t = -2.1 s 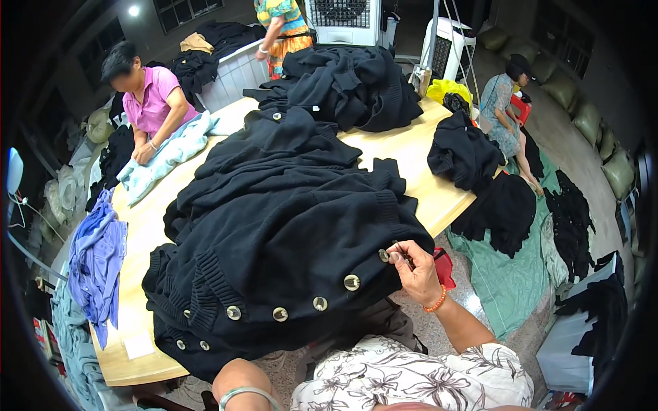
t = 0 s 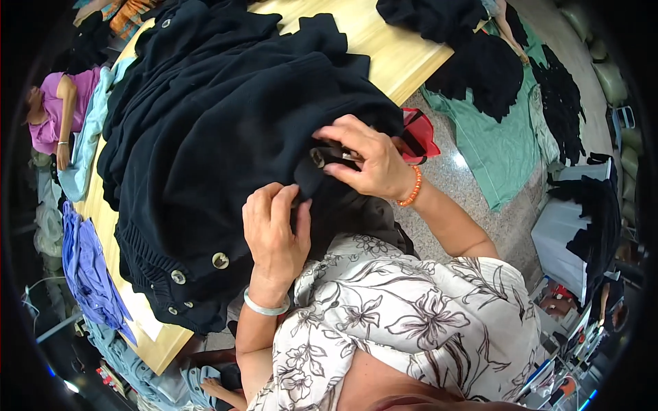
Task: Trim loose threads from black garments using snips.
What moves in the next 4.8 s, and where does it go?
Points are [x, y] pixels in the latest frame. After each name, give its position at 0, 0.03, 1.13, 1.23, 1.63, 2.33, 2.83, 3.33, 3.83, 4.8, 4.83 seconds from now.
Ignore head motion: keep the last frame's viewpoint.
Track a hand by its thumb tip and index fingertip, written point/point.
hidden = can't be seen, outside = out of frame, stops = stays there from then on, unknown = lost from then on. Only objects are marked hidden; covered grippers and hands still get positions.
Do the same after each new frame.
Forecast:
black thread snips: [343, 156] [341, 157] [413, 130] [413, 130] [412, 130] [402, 120] [415, 119] [365, 116] [382, 107] [321, 191] [317, 192]
black buttoned cardigan: [242, 170] [242, 169] [272, 155] [270, 155] [276, 153] [250, 170] [252, 153] [258, 162] [233, 161] [230, 177] [229, 178]
left hand: [302, 206]/[298, 188] [301, 207]/[297, 192] [333, 208]/[311, 192] [350, 195]/[327, 174] [364, 177]/[350, 168] [349, 187]/[334, 165] [341, 179]/[336, 169] [311, 176]/[313, 172] [321, 172]/[325, 164] [290, 193]/[285, 191] [288, 195]/[284, 193]
right hand: [334, 165]/[322, 132] [332, 167]/[319, 135] [393, 117]/[403, 105] [394, 118]/[403, 107] [375, 129]/[387, 114] [357, 129]/[372, 115] [357, 123]/[375, 112] [323, 126]/[337, 115] [340, 121]/[352, 104] [330, 205]/[336, 183] [327, 206]/[332, 183]

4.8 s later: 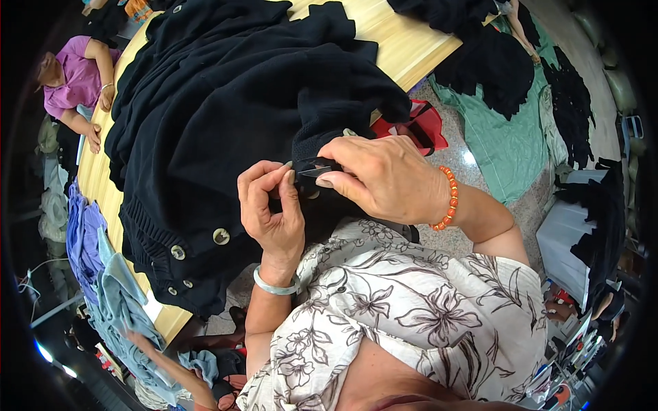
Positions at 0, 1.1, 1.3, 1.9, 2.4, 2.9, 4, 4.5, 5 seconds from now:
black thread snips: [319, 167] [358, 166] [394, 110] [385, 97] [393, 89] [386, 103] [357, 127] [407, 85] [447, 59]
black buttoned cardigan: [231, 149] [248, 145] [248, 145] [265, 137] [265, 140] [250, 148] [251, 139] [241, 132] [262, 138]
left hand: [291, 172]/[286, 169] [345, 238]/[324, 242] [350, 195]/[336, 186] [302, 188]/[307, 160] [360, 188]/[332, 152] [345, 168]/[327, 145] [291, 158]/[292, 164] [302, 189]/[286, 185] [226, 238]/[213, 209]
right hand: [328, 182]/[333, 159] [341, 180]/[354, 160] [383, 115]/[380, 121] [371, 105]/[374, 119] [378, 96]/[368, 107] [362, 118]/[360, 115] [330, 142]/[329, 118] [378, 101]/[377, 83] [424, 67]/[421, 52]

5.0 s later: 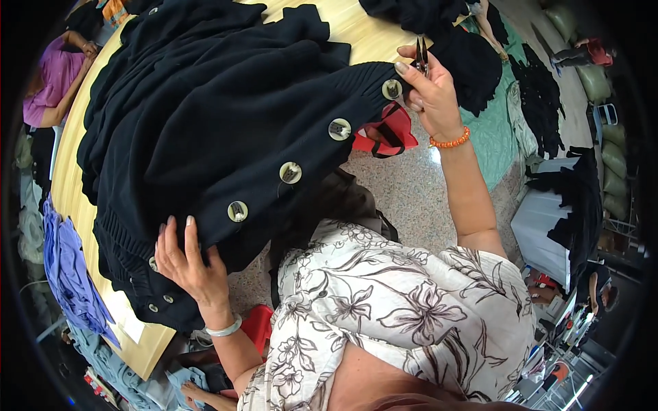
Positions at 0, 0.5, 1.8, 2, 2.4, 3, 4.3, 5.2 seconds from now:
black thread snips: [422, 59] [420, 58] [415, 57] [422, 57] [417, 57] [403, 87] [388, 108] [374, 98]
black buttoned cardigan: [242, 139] [232, 142] [229, 144] [225, 142] [226, 141] [218, 166] [225, 153] [211, 160]
left hand: [204, 247]/[190, 217] [201, 244]/[190, 219] [272, 254]/[263, 250] [209, 256]/[193, 248] [262, 231]/[239, 229] [254, 236]/[248, 235] [234, 278]/[220, 276] [134, 277]/[121, 257]
right hand: [399, 67]/[396, 52] [398, 64]/[397, 52] [397, 67]/[394, 55] [404, 66]/[400, 54] [400, 65]/[395, 54] [376, 89]/[379, 68] [366, 109]/[369, 96] [356, 113]/[355, 99]

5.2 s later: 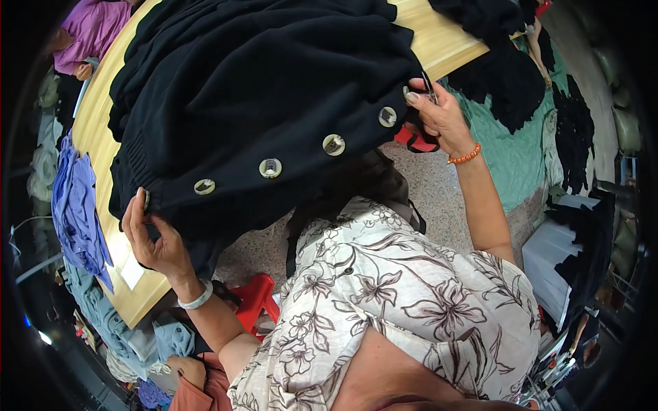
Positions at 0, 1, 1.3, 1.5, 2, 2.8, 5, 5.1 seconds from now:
black thread snips: [430, 89] [470, 105] [477, 119] [477, 117] hidden hidden [470, 8] [469, 20]
black buttoned cardigan: [262, 108] [276, 100] [282, 108] [281, 110] [272, 108] [265, 111] [254, 123] [254, 123]
black buttoned cardigan: [478, 17] [478, 17] [478, 17] [478, 17] [478, 17] [478, 17] [478, 17] outside
left hand: [147, 216]/[138, 192] [138, 213]/[127, 198] [144, 221]/[133, 201] [144, 221]/[134, 201] [149, 218]/[138, 200] [172, 207]/[159, 201] [100, 225]/[97, 207] [100, 202]/[97, 185]
right hand: [412, 98]/[410, 86] [457, 91]/[461, 79] [455, 97]/[468, 91] [455, 97]/[468, 91] [459, 89]/[467, 86] [469, 71]/[471, 63] [453, 5]/outside [452, 14]/[476, 6]

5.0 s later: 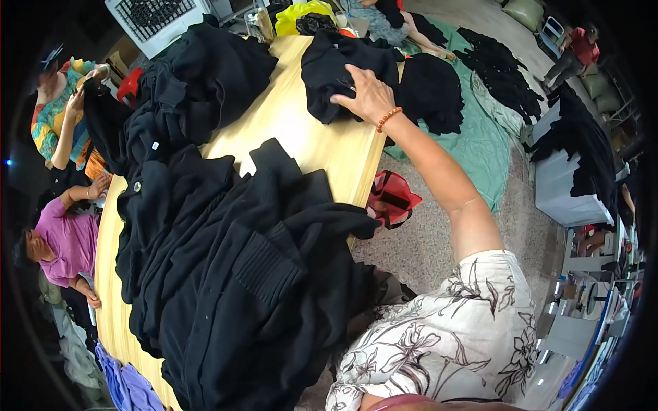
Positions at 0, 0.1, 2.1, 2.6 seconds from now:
black buttoned cardigan: [344, 72] [349, 73] [551, 179] [504, 86]
left hand: outside/[173, 407] [177, 405]/[166, 394] [534, 210]/[537, 178] outside

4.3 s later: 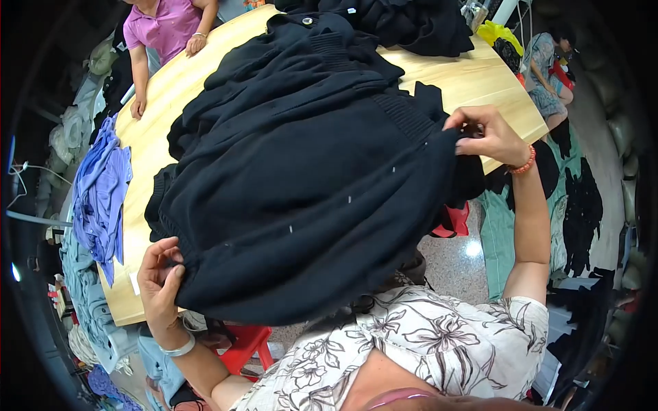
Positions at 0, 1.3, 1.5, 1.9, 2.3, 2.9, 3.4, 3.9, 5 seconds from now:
black thread snips: [471, 129] outside [425, 4] [470, 91] [477, 137] [398, 186] [389, 190] [385, 196] [321, 213]
black buttoned cardigan: [314, 211] [301, 174] [303, 181] [290, 183] [278, 206] [268, 207] [280, 203] [288, 202] [282, 200]
left hand: [184, 266]/[174, 237] [195, 166]/[197, 149] [179, 165]/[178, 150] [199, 265]/[199, 249] [230, 266]/[203, 241] [231, 261]/[206, 240] [225, 257]/[219, 245] [247, 225]/[268, 209] [254, 221]/[264, 204]
right hand: [447, 146]/[446, 133] outside [411, 3]/outside [463, 88]/[456, 72] [465, 132]/[461, 122] [392, 179]/[373, 172] [384, 181]/[365, 174] [383, 185]/[362, 179] [326, 223]/[317, 199]

